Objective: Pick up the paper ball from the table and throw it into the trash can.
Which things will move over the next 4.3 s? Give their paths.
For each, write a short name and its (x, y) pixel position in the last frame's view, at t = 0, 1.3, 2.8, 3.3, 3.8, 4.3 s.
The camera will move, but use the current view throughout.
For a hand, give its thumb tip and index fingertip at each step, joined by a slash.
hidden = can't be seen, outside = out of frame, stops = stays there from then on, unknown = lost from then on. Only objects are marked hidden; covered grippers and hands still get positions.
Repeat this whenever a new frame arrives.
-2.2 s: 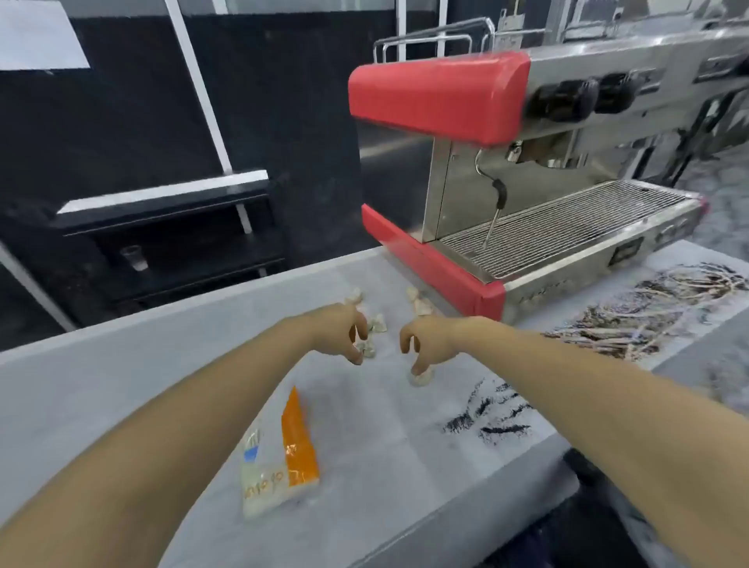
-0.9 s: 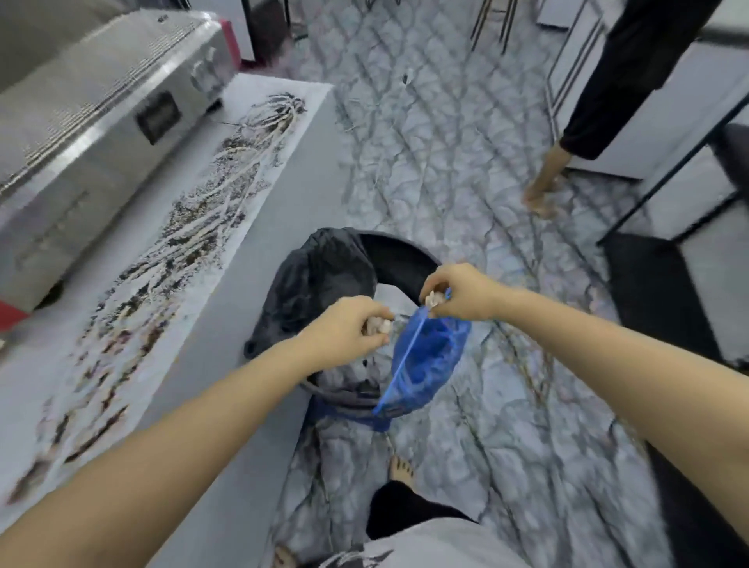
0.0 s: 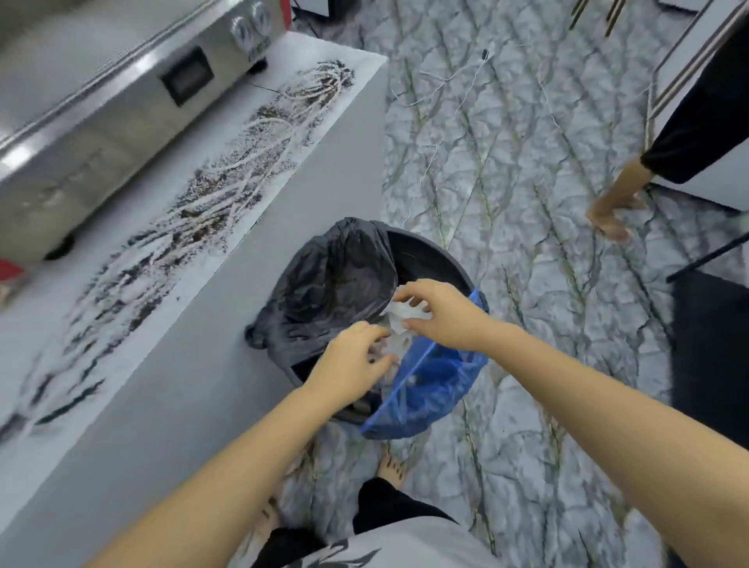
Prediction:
left hand: (395, 355)/(391, 331) outside (433, 386)/(431, 364) (237, 364)/(232, 344) outside outside
right hand: (404, 322)/(394, 300) outside (453, 357)/(449, 325) (230, 313)/(221, 295) outside outside

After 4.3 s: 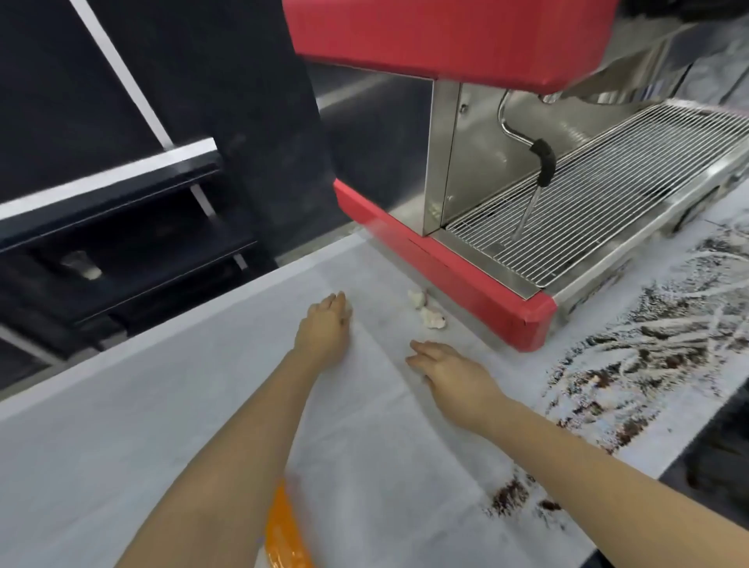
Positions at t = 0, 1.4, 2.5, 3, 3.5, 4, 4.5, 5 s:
crumpled white paper ball: (417, 299) (417, 299) (417, 299) (417, 327) (417, 360) outside outside hidden
crumpled white paper ball: (433, 317) (433, 317) (433, 317) (440, 349) (448, 385) outside hidden hidden
left hand: (342, 317)/(340, 295) outside (457, 382)/(448, 362) (396, 304)/(417, 289) (410, 370)/(416, 371) outside outside outside
right hand: (438, 374)/(409, 354) outside (476, 382)/(465, 368) (428, 331)/(421, 298) (463, 388)/(442, 374) outside outside outside

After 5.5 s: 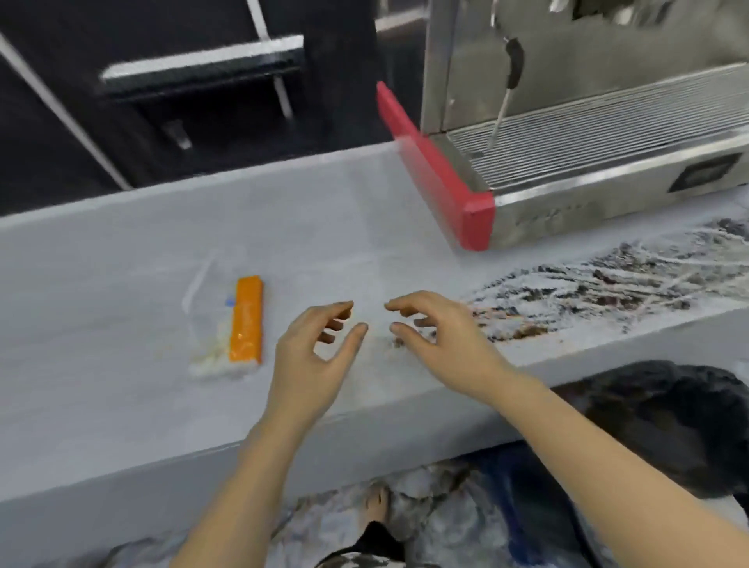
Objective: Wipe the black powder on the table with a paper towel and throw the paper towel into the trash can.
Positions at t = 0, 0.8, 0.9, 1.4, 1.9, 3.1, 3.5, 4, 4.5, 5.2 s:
orange and clear tissue pack: (232, 326) (245, 313) (259, 313) (271, 282) (256, 285) stops
white paper towel: hidden (226, 263) (244, 255) (307, 209) (340, 250) (356, 299) (371, 212) (375, 222) (387, 289) (457, 257)
left hand: (362, 326)/(355, 304) (275, 319)/(237, 274) (290, 317)/(244, 269) (290, 297)/(250, 245) (332, 248)/(333, 243) (330, 303)/(343, 291) (344, 215)/(354, 206) (358, 218)/(361, 214) (366, 284)/(373, 283) (440, 245)/(447, 242)
right hand: (393, 324)/(386, 306) (210, 275)/(226, 291) (232, 265)/(242, 282) (326, 174)/(314, 179) (364, 218)/(357, 210) (392, 297)/(378, 293) (400, 211)/(388, 207) (394, 226)/(392, 222) (413, 300)/(405, 293) (475, 275)/(470, 267)

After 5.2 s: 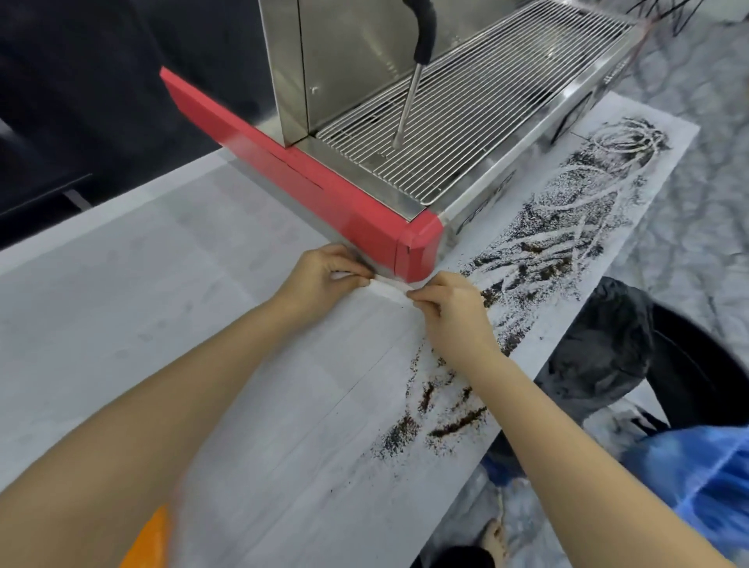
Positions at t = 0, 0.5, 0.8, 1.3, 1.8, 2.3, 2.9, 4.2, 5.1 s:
white paper towel: (391, 288) (401, 392) (360, 396) (369, 423) (328, 485) (330, 537) (478, 350) (599, 244) (619, 175)
left hand: (364, 281)/(370, 274) (373, 404)/(382, 394) (330, 419)/(335, 410) (355, 465)/(355, 451) (317, 537)/(317, 523) outside (504, 376)/(496, 366) (600, 266)/(598, 262) (611, 185)/(604, 183)
right hand: (423, 303)/(412, 295) (453, 382)/(430, 386) (393, 365)/(381, 373) (394, 385)/(380, 395) (345, 432)/(337, 448) (315, 488)/(312, 506) (461, 310)/(456, 326) (613, 219)/(600, 226) (645, 158)/(630, 162)

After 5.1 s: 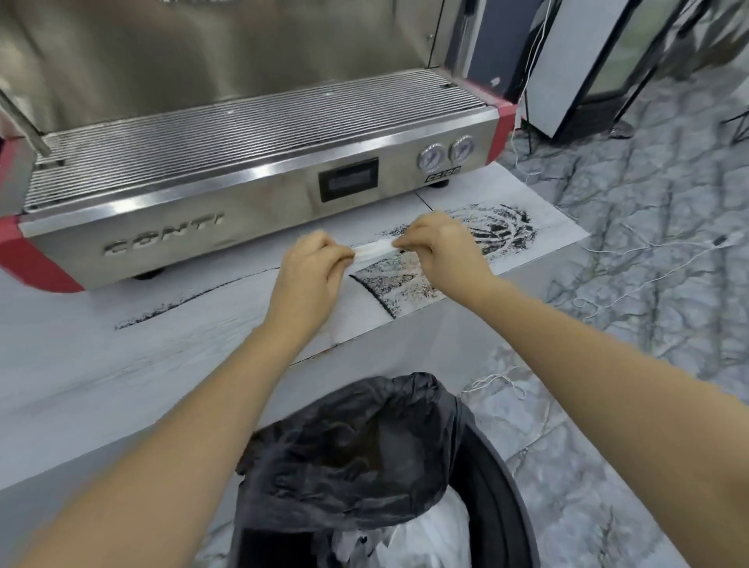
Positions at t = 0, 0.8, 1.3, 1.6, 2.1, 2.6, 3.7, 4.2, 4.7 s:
white paper towel: (373, 252) (387, 239) (391, 278) (369, 320) (391, 294) (425, 211) (467, 199) (512, 231) (482, 192)
black powder: (486, 234) (486, 234) (486, 234) (486, 234) (486, 234) (486, 234) (486, 234) (529, 234) (475, 262)
left hand: (347, 258)/(349, 255) (368, 244)/(371, 240) (365, 279)/(372, 274) (340, 321)/(348, 315) (359, 293)/(368, 290) (408, 211)/(409, 215) (455, 202)/(456, 207) (496, 234)/(503, 232) (474, 195)/(476, 192)
right hand: (417, 241)/(400, 242) (418, 232)/(407, 235) (437, 277)/(417, 274) (420, 323)/(397, 320) (438, 292)/(420, 290) (453, 198)/(442, 198) (486, 187)/(478, 188) (548, 225)/(530, 225) (501, 181)/(492, 181)

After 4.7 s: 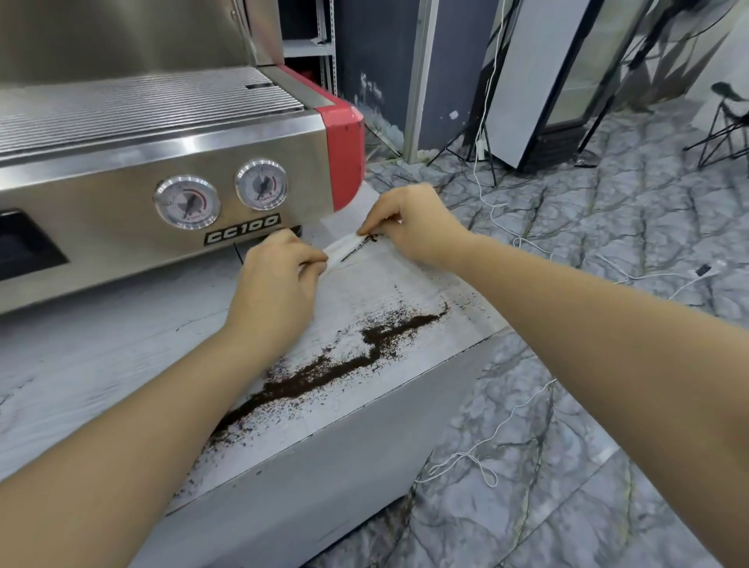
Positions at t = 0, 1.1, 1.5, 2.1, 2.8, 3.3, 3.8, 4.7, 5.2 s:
white paper towel: (343, 248) (404, 309) (360, 328) (190, 392) outside outside outside outside outside
black powder: (328, 369) (328, 367) (312, 373) (207, 416) outside outside hidden hidden hidden
left hand: (320, 256)/(328, 250) (372, 293)/(381, 281) (347, 301)/(356, 292) (202, 352)/(218, 343) outside outside outside outside outside
right hand: (380, 229)/(363, 230) (468, 334)/(431, 319) (415, 379)/(378, 350) (203, 471)/(180, 460) outside outside outside (44, 515)/outside outside

